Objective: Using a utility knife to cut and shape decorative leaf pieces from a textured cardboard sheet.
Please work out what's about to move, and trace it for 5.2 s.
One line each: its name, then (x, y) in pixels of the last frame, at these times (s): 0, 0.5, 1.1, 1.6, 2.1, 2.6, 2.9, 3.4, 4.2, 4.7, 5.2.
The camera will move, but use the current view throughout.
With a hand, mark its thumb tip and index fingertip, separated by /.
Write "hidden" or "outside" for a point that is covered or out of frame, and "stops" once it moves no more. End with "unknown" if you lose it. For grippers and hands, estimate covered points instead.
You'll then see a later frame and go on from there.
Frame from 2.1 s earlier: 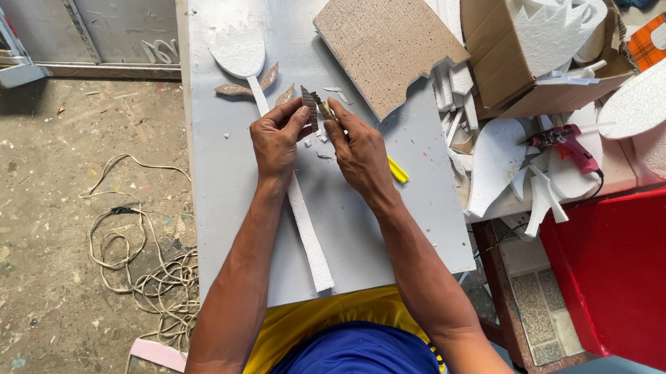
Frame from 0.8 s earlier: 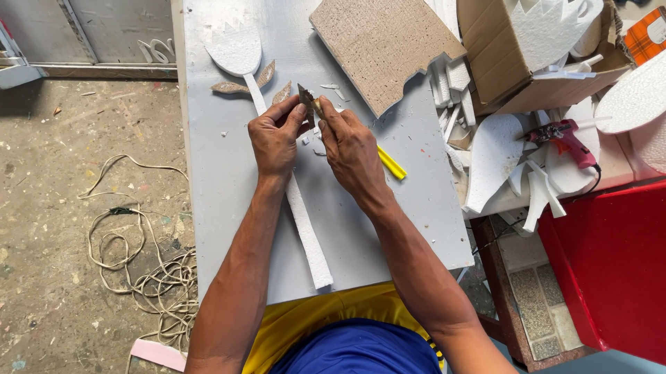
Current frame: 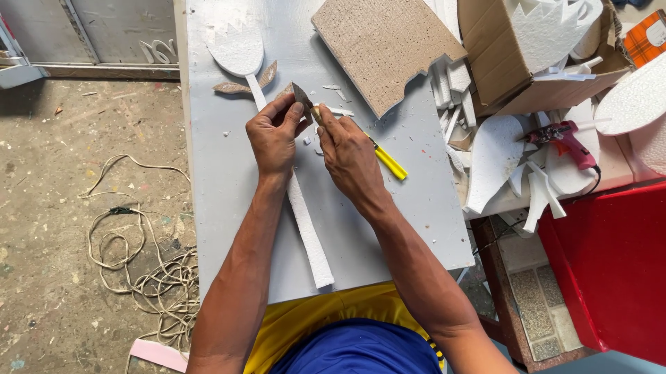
small brown textured leaf cutout: (302, 99) (293, 97) (291, 93) (290, 92) (290, 91) (291, 90) (292, 90) (291, 91) stops
knife with tape-wrapped handle: (319, 118) (321, 125) (305, 111) (303, 114) (303, 114) (305, 111) (304, 110) (303, 111) (305, 115) (308, 122) (307, 125)
left hand: (304, 102)/(295, 93) (295, 96)/(286, 89) (295, 96)/(287, 88) (293, 97)/(286, 89) (292, 97)/(283, 88) (296, 97)/(287, 86) (296, 96)/(288, 86) (293, 96)/(284, 86) stops
right hand: (322, 128)/(319, 104) (323, 134)/(319, 113) (312, 128)/(310, 101) (309, 129)/(306, 103) (310, 131)/(306, 104) (312, 126)/(308, 101) (312, 126)/(308, 101) (310, 129)/(307, 101) (313, 131)/(310, 106) (312, 139)/(312, 115) (313, 143)/(312, 118)

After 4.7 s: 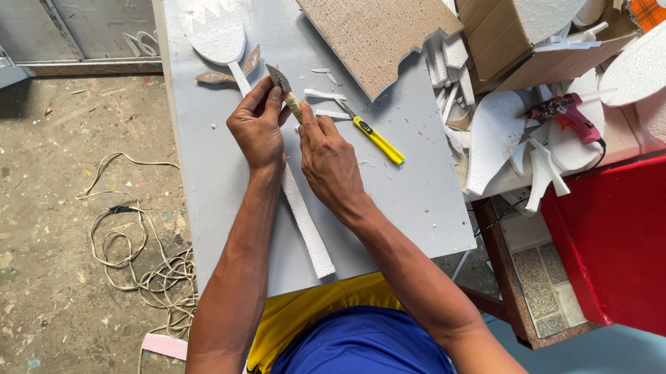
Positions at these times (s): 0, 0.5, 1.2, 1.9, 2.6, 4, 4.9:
small brown textured leaf cutout: (278, 80) (274, 80) (301, 89) (313, 94) stops
knife with tape-wrapped handle: (297, 110) (296, 113) (319, 66) (325, 69) (331, 65) (323, 72) (322, 73)
left hand: (280, 87)/(270, 76) (277, 86)/(267, 76) (295, 94)/(297, 83) (314, 98)/(307, 88) (308, 99)/(302, 85) (312, 95)/(304, 75) (317, 95)/(307, 73)
right hand: (302, 127)/(301, 102) (303, 132)/(300, 105) (302, 95)/(311, 71) (318, 91)/(321, 75) (309, 96)/(319, 74) (307, 95)/(310, 83) (309, 96)/(308, 93)

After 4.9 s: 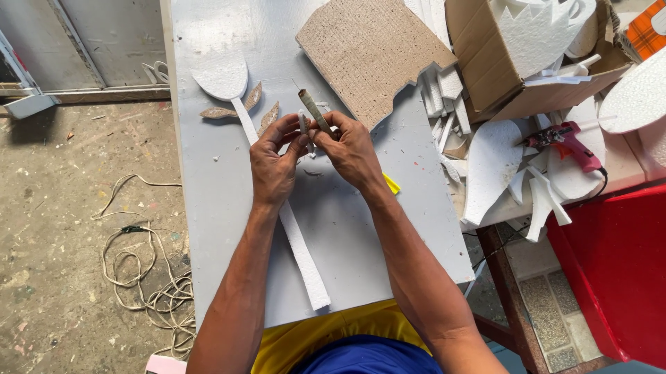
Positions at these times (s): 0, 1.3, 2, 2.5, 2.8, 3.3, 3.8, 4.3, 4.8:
small brown textured leaf cutout: (304, 129) (309, 132) (307, 133) (305, 132) (298, 129) (287, 123) (283, 122) stops
knife with tape-wrapped handle: (315, 112) (321, 111) (320, 114) (321, 118) (333, 106) (313, 142) (304, 149) stops
left hand: (310, 133)/(301, 113) (310, 135)/(305, 115) (307, 134)/(303, 115) (305, 134)/(302, 113) (298, 132)/(290, 111) (288, 127)/(277, 106) stops
right hand: (303, 134)/(303, 131) (305, 128)/(308, 132) (297, 132)/(304, 130) (300, 134)/(305, 126) (330, 112)/(333, 104) (319, 160)/(319, 136) (312, 168)/(310, 144) stops

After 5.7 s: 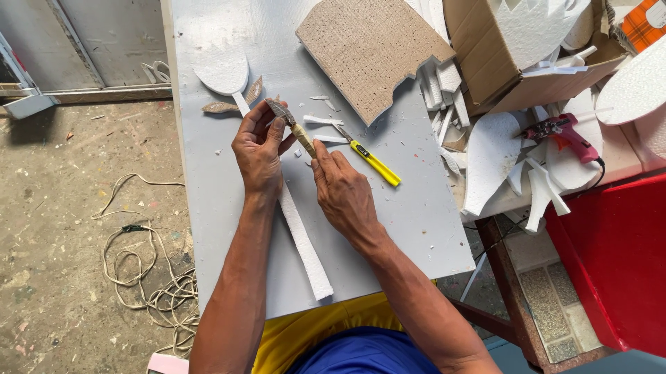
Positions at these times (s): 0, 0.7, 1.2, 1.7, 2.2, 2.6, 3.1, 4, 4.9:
small brown textured leaf cutout: (280, 112) (287, 117) (294, 115) (298, 115) (300, 115) (302, 116) (302, 116) (301, 115) (289, 162)
knife with tape-wrapped handle: (305, 142) (332, 142) (337, 129) (318, 152) (314, 154) (315, 155) (315, 157) (305, 157) (298, 199)
left hand: (283, 117)/(272, 101) (286, 119)/(269, 97) (295, 121)/(283, 111) (303, 126)/(291, 120) (303, 126)/(294, 121) (303, 127)/(295, 123) (301, 127)/(294, 122) (298, 128)/(293, 122) (288, 176)/(281, 171)
right hand: (315, 161)/(313, 138) (331, 154)/(339, 137) (347, 145)/(338, 134) (318, 160)/(317, 145) (314, 162)/(313, 144) (314, 163)/(313, 145) (315, 166)/(314, 147) (304, 170)/(306, 143) (300, 223)/(302, 191)

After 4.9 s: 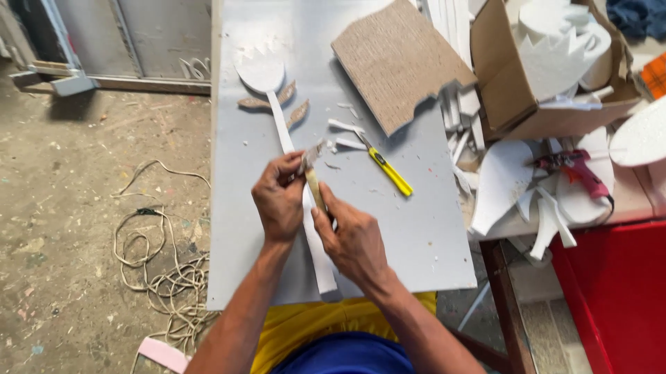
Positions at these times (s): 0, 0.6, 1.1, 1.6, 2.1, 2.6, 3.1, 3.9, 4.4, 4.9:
small brown textured leaf cutout: (311, 157) (308, 167) stops
knife with tape-wrapped handle: (315, 190) (311, 200) (312, 203) (331, 190) (322, 197) (321, 196) (323, 196) (315, 199) (312, 197) (309, 195)
left hand: (308, 169)/(302, 164) (305, 178)/(301, 174) stops
right hand: (314, 212)/(319, 183) (311, 217)/(313, 194) (313, 219)/(314, 197) (333, 205)/(333, 186) (326, 209)/(321, 193) (325, 209)/(321, 193) (328, 210)/(327, 191) (313, 211)/(317, 191) stops

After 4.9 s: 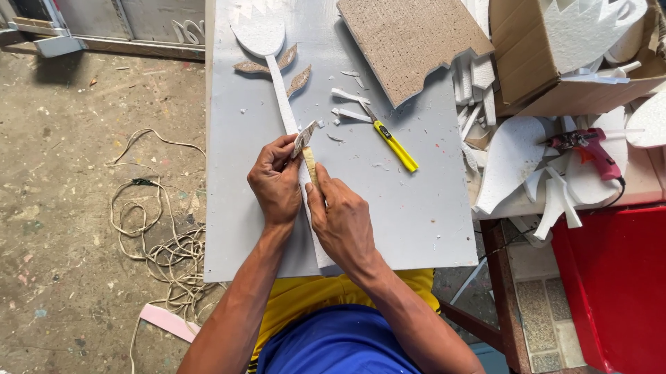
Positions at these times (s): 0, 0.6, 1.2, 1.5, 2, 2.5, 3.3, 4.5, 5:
small brown textured leaf cutout: (304, 138) (305, 140) (326, 140) (339, 127) (347, 110) (334, 124) (322, 98) stops
knife with tape-wrapped handle: (311, 168) (344, 143) (373, 125) (378, 116) (372, 108) (366, 105) (372, 108) (341, 138) (342, 138)
left hand: (304, 150)/(297, 147) (307, 149)/(297, 145) (323, 148)/(312, 139) (329, 126)/(331, 120) (344, 112)/(336, 92) (342, 132)/(345, 95) (332, 99)/(332, 102) (324, 100)/(330, 99) (327, 101)/(330, 101)
right hand: (310, 185)/(316, 167) (347, 160)/(347, 146) (354, 136)/(361, 129) (366, 117)/(363, 119) (347, 125)/(354, 118) (347, 118)/(350, 122) (370, 105)/(357, 110) (339, 153)/(343, 128) (342, 152)/(343, 128)

